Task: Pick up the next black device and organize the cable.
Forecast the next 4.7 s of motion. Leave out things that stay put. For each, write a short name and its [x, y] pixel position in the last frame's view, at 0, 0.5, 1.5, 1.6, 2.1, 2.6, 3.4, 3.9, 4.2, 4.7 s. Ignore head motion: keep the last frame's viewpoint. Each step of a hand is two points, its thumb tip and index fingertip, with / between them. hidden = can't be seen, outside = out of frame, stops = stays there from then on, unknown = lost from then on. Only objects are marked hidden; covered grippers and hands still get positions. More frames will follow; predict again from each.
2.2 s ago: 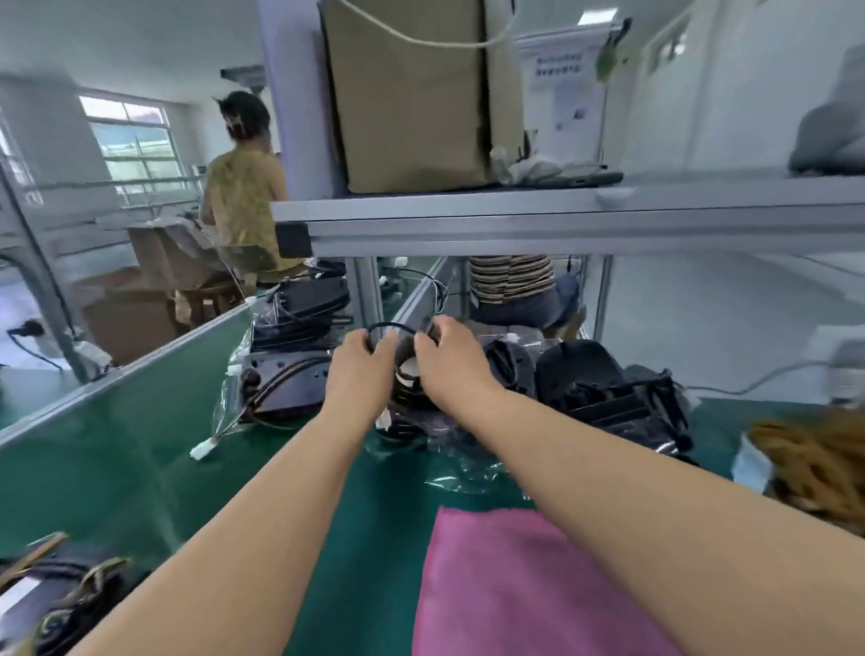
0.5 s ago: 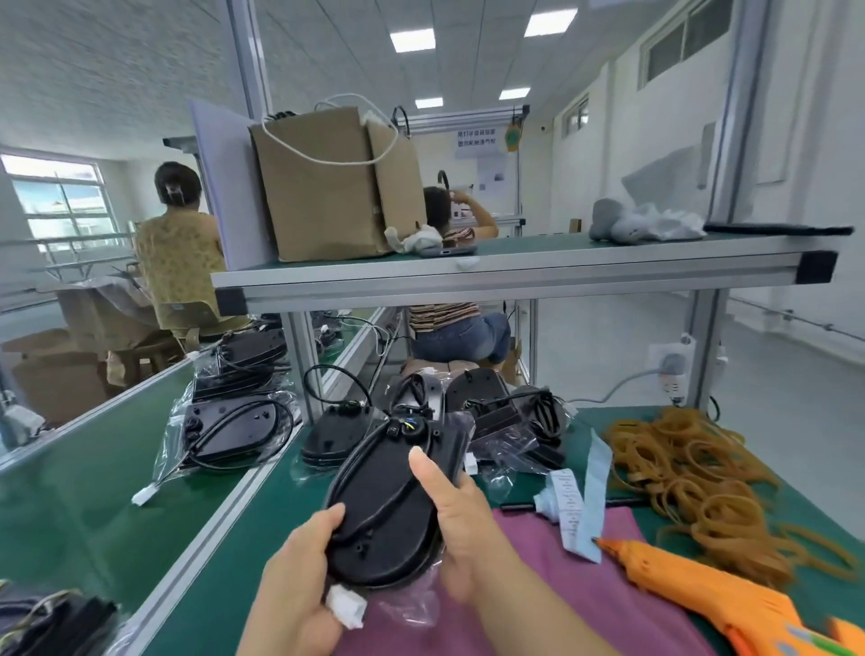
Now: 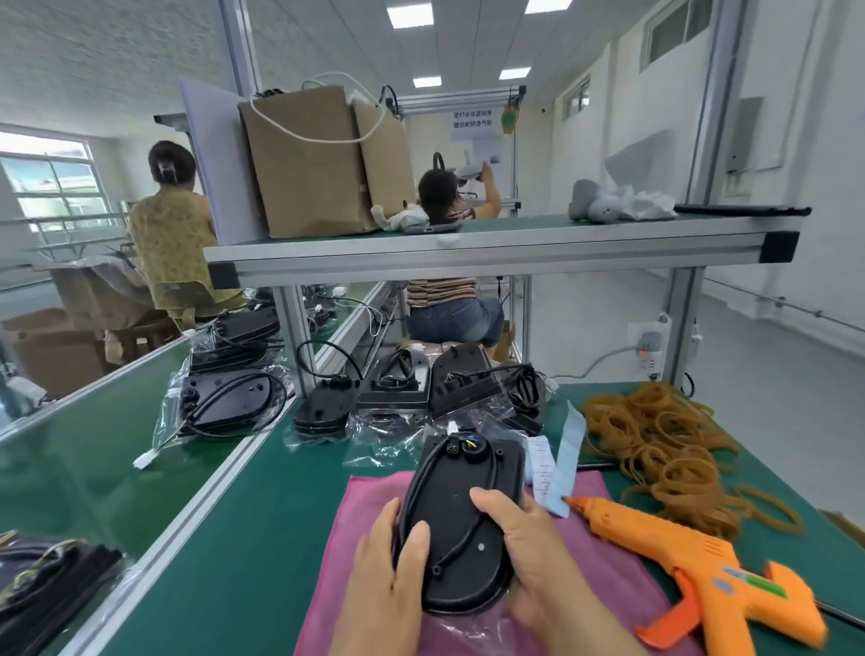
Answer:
black and red lamp unit with cable and plastic wrap: [462, 521] [478, 533] [450, 598] [441, 586] [434, 561] [424, 557] [432, 544] [439, 548] [425, 562] [450, 526]
left hand: [422, 527]/[416, 491] [425, 578]/[426, 554] [414, 510]/[441, 478] [415, 491]/[425, 474] [499, 495]/[492, 505] [438, 456]/[453, 443] [415, 425]/[428, 432] [403, 509]/[404, 495] [394, 463]/[409, 460] [394, 513]/[408, 465]
right hand: [457, 507]/[457, 487] [480, 505]/[479, 494] [440, 511]/[405, 550] [440, 515]/[399, 549] [470, 469]/[429, 488] [436, 499]/[401, 508] [427, 506]/[424, 507] [447, 509]/[429, 503] [437, 509]/[409, 510] [452, 482]/[429, 496]

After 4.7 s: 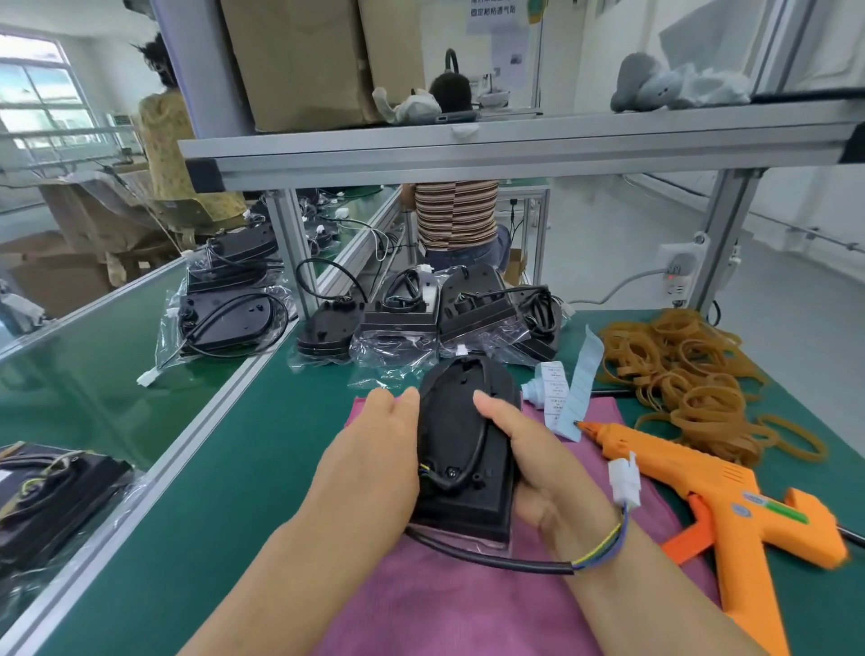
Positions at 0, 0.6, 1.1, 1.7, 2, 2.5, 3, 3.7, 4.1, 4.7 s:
black and red lamp unit with cable and plastic wrap: [459, 446] [477, 421] [472, 424] [465, 426] [470, 447] [475, 446] [473, 449] [462, 523] [471, 521] [471, 521]
strip of white labels on blue backing: [564, 391] [564, 391] [564, 391] [564, 391] [564, 391] [564, 391] [564, 391] [564, 391] [564, 391] [546, 375]
left hand: [400, 432]/[416, 385] [438, 495]/[438, 442] [467, 456]/[456, 488] [472, 469]/[460, 488] [462, 474]/[448, 495] [452, 470]/[454, 480] [484, 472]/[481, 478] [436, 442]/[442, 459] [423, 428]/[418, 424] [479, 391]/[488, 392]
right hand: [463, 403]/[438, 417] [491, 378]/[472, 392] [475, 379]/[470, 387] [471, 391]/[467, 395] [471, 415]/[460, 418] [476, 411]/[468, 415] [492, 421]/[483, 409] [471, 479]/[510, 487] [515, 399]/[553, 427] [545, 389]/[552, 396]

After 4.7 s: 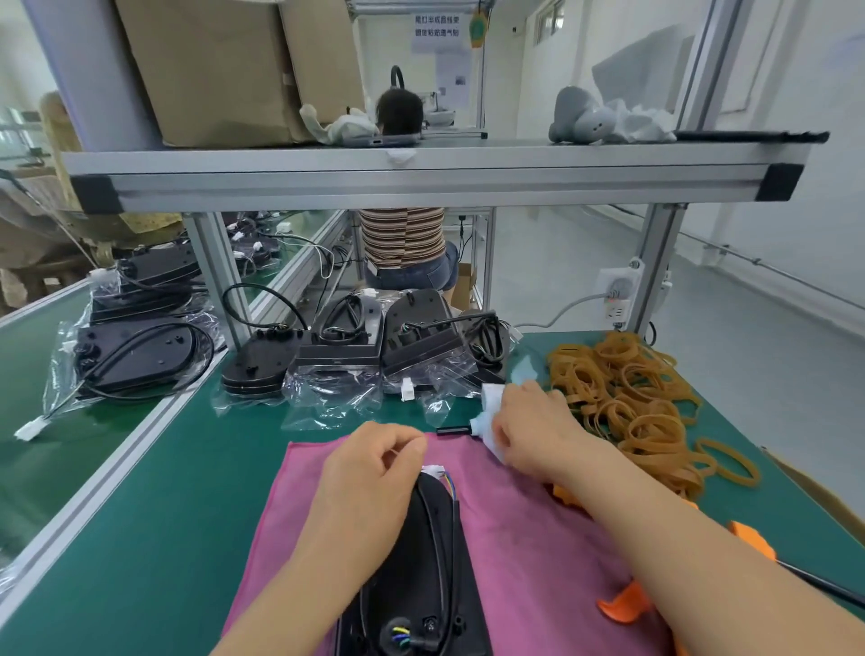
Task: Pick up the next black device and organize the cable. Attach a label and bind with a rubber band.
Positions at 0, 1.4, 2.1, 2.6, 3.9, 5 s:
strip of white labels on blue backing: [495, 413] [500, 432] [528, 402] [527, 398] [508, 468] [508, 468]
left hand: [422, 442]/[432, 444] [469, 358]/[485, 362] [519, 425]/[524, 402] [517, 427]/[517, 428] [412, 516]/[394, 468] [405, 532]/[383, 486]
right hand: [494, 427]/[501, 432] [482, 451]/[479, 451] [515, 403]/[502, 402] [514, 412]/[507, 410] [411, 513]/[432, 492] [499, 405]/[509, 389]

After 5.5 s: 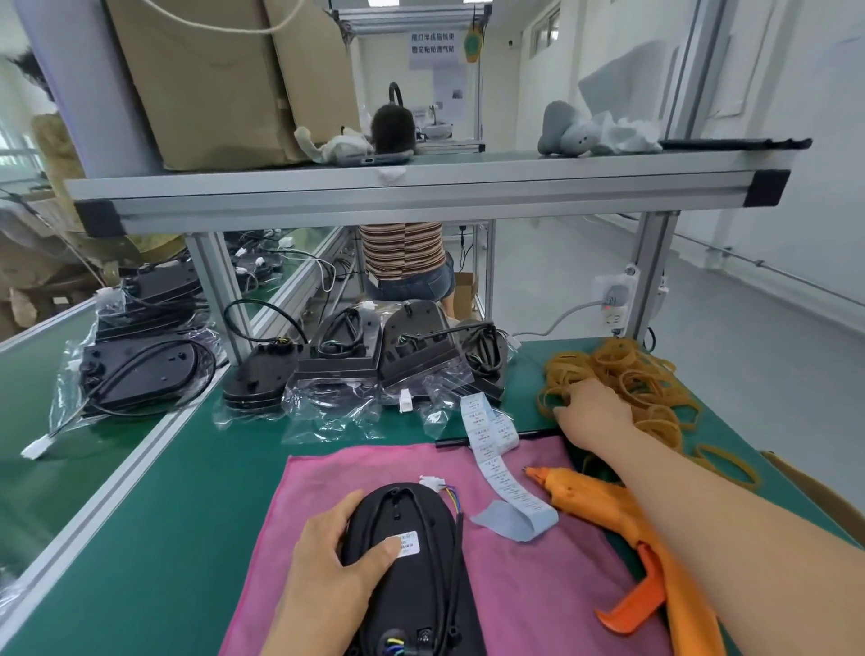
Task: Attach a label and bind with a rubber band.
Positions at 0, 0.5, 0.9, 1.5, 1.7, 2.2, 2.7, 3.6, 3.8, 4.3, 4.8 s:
black and red lamp unit with cable and plastic wrap: [408, 584] [408, 584] [408, 584] [408, 584] [411, 591] [402, 565] [395, 543] [400, 539] [399, 540] [398, 528] [398, 532]
tan rubber band: [557, 400] [445, 417] [410, 479] [296, 472] [287, 501] [284, 510] [340, 454] [375, 447] [342, 449] [391, 433] [407, 438]
left hand: [397, 547]/[365, 491] [405, 389]/[411, 381] [372, 434]/[403, 474] [321, 483]/[335, 441] [302, 466]/[322, 485] [317, 497]/[355, 474] [378, 519]/[358, 364] [403, 506]/[392, 361] [397, 512]/[363, 362] [403, 493]/[420, 390] [399, 493]/[425, 404]
right hand: [559, 404]/[568, 410] [453, 405]/[454, 389] [393, 455]/[391, 435] [446, 458]/[463, 476] [391, 484]/[437, 494] [380, 501]/[389, 413] [387, 496]/[404, 418] [412, 422]/[395, 430] [406, 419]/[397, 433] [409, 409]/[423, 403] [405, 427]/[406, 404]

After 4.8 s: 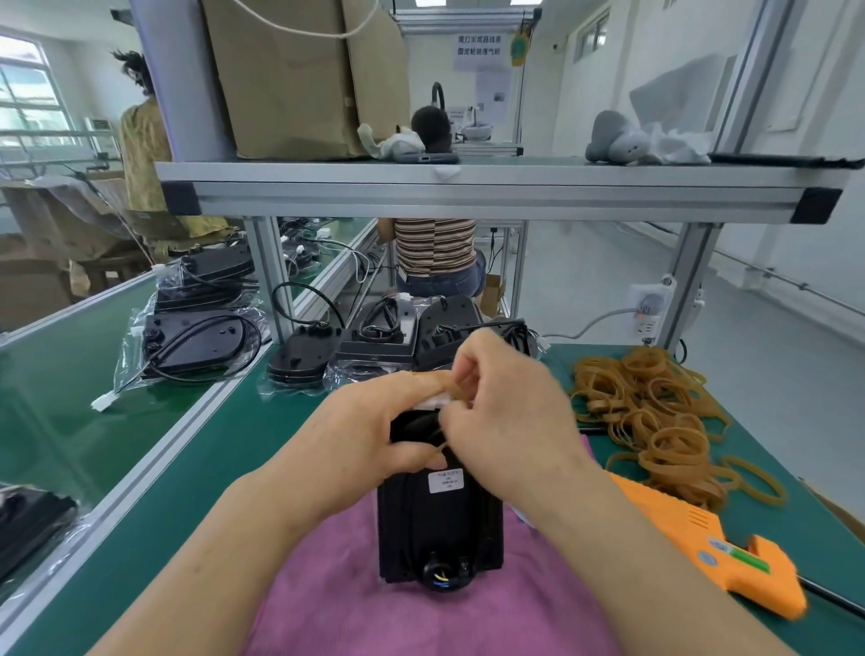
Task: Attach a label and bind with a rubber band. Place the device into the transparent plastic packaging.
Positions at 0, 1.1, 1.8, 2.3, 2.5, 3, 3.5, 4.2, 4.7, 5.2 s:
black and red lamp unit with cable and plastic wrap: [439, 494] [445, 491] [441, 487] [440, 491] [440, 492] [441, 496] [442, 490] [445, 530] [439, 549] [451, 546]
tan rubber band: [451, 413] [472, 451] [409, 439] [406, 451] [406, 451] [409, 454] [422, 416] [438, 637] [437, 615] [433, 612]
left hand: [439, 462]/[470, 384] [438, 455]/[466, 372] [417, 483]/[410, 356] [380, 485]/[383, 402] [365, 453]/[378, 402] [345, 401]/[351, 380] [369, 501]/[386, 405] [442, 465]/[433, 476] [416, 484]/[392, 522] [374, 464]/[380, 481]
right hand: [451, 402]/[455, 381] [496, 434]/[483, 429] [435, 449]/[431, 397] [435, 454]/[425, 407] [436, 459]/[424, 411] [437, 456]/[426, 407] [444, 404]/[435, 404] [477, 497]/[456, 500] [586, 386]/[572, 391] [613, 396]/[608, 414]

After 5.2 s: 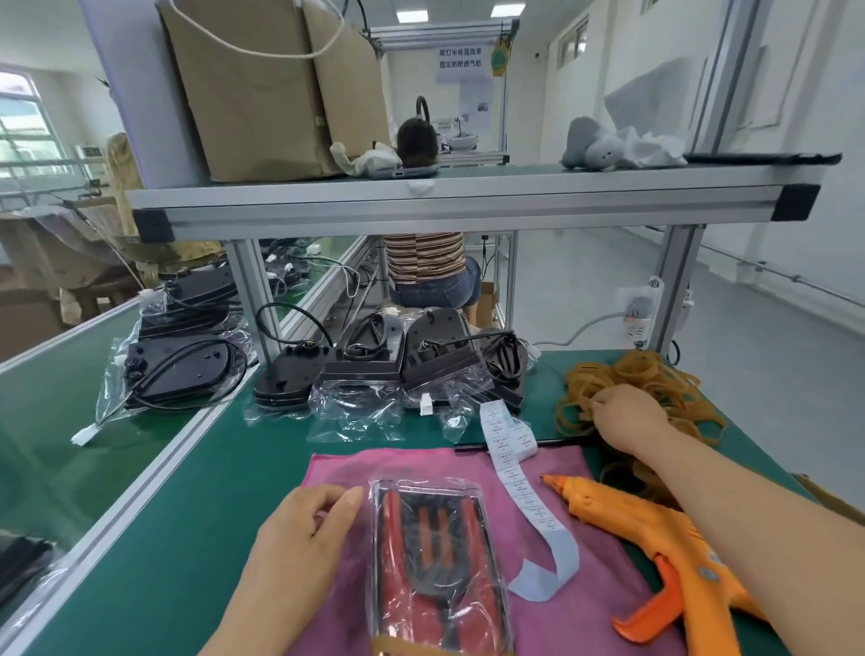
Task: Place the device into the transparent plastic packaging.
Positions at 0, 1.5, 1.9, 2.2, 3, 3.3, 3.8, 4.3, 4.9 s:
black and red lamp unit with cable and plastic wrap: [439, 575] [437, 596] [415, 570] [410, 544] [434, 578] [435, 580] [438, 587] [440, 584] [445, 580]
tan rubber band: [422, 649] outside outside [421, 654] outside outside outside outside outside
tan rubber band: [592, 413] [322, 453] [284, 484] [301, 448] [365, 483] [372, 490] [375, 508] [442, 489] [474, 516]
left hand: [357, 491]/[363, 509] [329, 463]/[344, 421] [307, 459]/[341, 459] [351, 459]/[373, 406] [399, 512]/[403, 427] [407, 524]/[409, 431] [409, 534]/[432, 474] [411, 528]/[445, 447] [420, 526]/[437, 410]
right hand: [604, 405]/[601, 423] [419, 508]/[444, 509] [413, 468]/[425, 450] [401, 466]/[417, 437] [414, 495]/[434, 465] [398, 432]/[388, 415] [373, 466]/[355, 473] [446, 399]/[495, 436] [530, 442]/[550, 487]

